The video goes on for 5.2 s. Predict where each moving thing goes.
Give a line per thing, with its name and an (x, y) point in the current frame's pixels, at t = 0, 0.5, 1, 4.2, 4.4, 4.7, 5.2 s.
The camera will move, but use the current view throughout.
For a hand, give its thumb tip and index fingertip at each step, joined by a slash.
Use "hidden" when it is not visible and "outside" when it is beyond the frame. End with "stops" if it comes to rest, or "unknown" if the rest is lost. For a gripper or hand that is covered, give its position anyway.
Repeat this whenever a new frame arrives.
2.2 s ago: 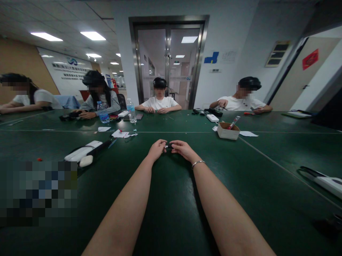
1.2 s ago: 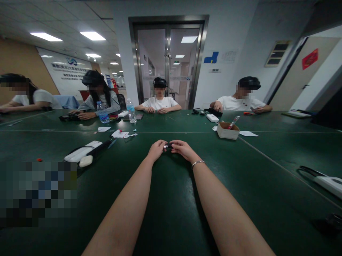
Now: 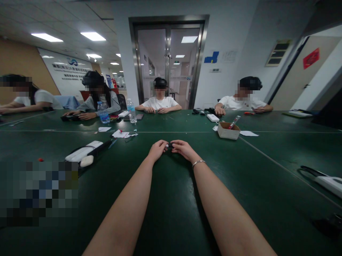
right hand: (173, 146)/(171, 142) (173, 146)/(171, 142) (167, 151)/(168, 147) (171, 147)/(172, 143) stops

